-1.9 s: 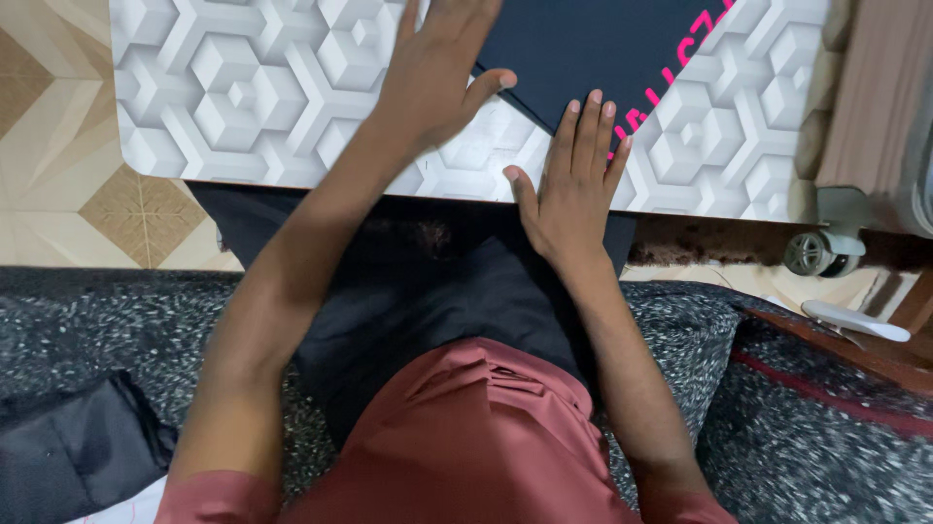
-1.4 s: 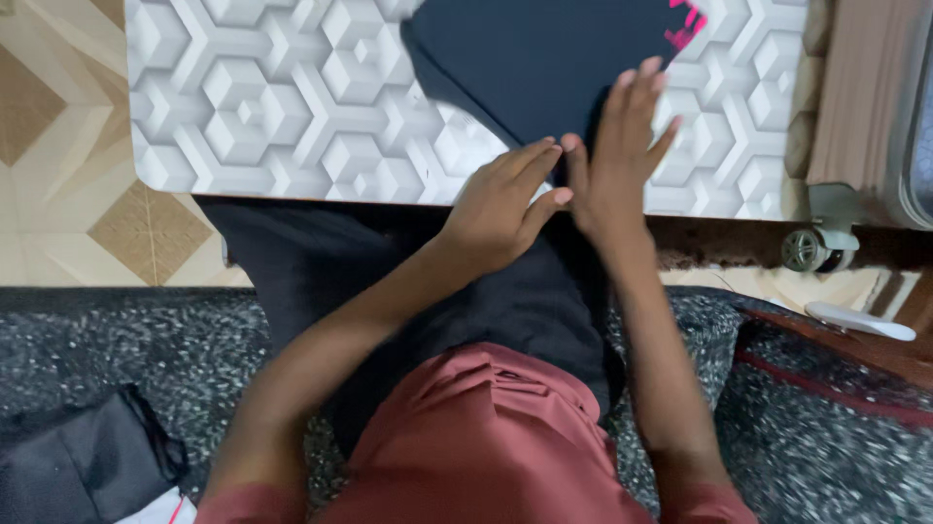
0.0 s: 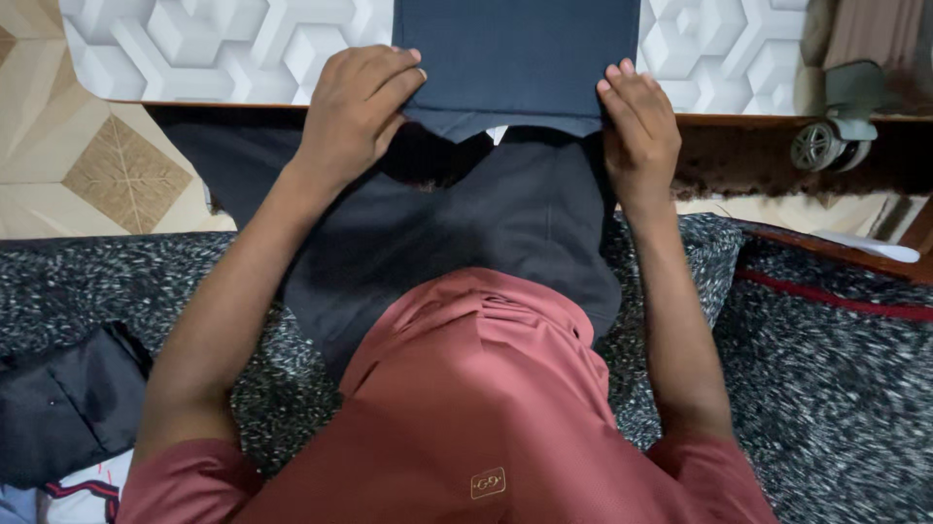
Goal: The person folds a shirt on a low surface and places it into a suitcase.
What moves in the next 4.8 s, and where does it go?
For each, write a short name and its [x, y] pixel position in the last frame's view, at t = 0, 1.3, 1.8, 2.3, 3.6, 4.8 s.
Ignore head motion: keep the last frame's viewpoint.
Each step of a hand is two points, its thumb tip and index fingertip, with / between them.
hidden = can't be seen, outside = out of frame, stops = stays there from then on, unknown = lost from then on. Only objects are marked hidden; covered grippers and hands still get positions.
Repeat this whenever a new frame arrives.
navy T-shirt with pink lettering: [516, 55] outside outside outside outside outside
left hand: [413, 112]/[418, 74] [467, 17]/outside [460, 19]/outside outside [508, 77]/[500, 6] [506, 81]/[500, 13]
right hand: [614, 111]/[602, 84] outside outside outside outside outside

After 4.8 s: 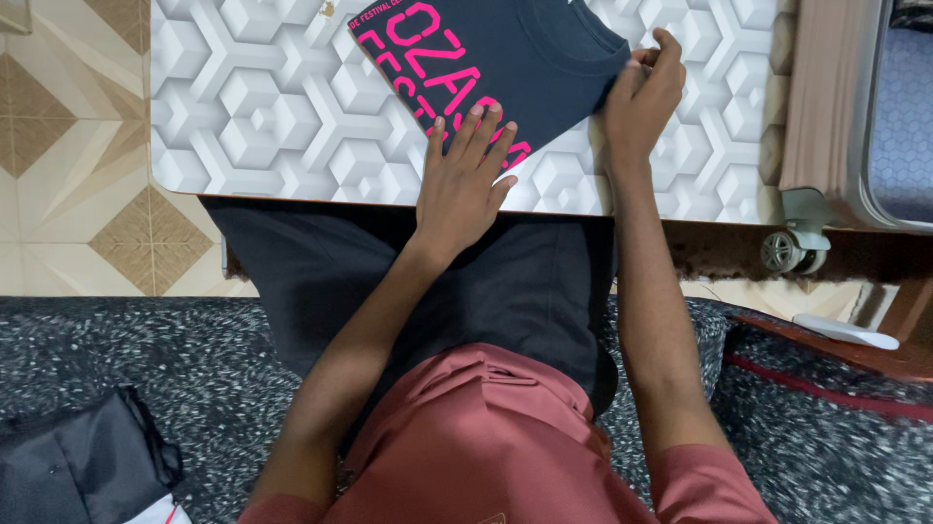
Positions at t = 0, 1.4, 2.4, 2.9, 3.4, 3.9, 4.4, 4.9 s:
navy T-shirt with pink lettering: [493, 61] [512, 52] outside outside outside outside outside outside
left hand: [512, 179]/[510, 125] [486, 111]/[481, 93] [612, 121]/[614, 109] [701, 110]/[701, 90] [709, 107]/[712, 86] [704, 115]/[710, 92] stops
right hand: [636, 68]/[656, 29] [533, 132]/[509, 117] [731, 32]/[705, 7] outside outside outside outside outside

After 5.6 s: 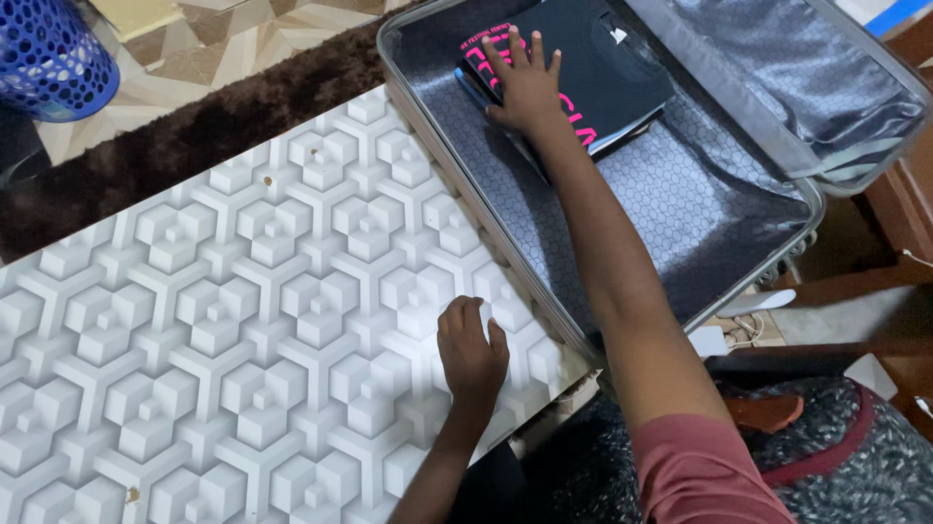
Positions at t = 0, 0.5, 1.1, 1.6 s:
right hand: [491, 115]/[486, 38] [493, 118]/[478, 49] [493, 119]/[479, 44] [498, 128]/[497, 55]

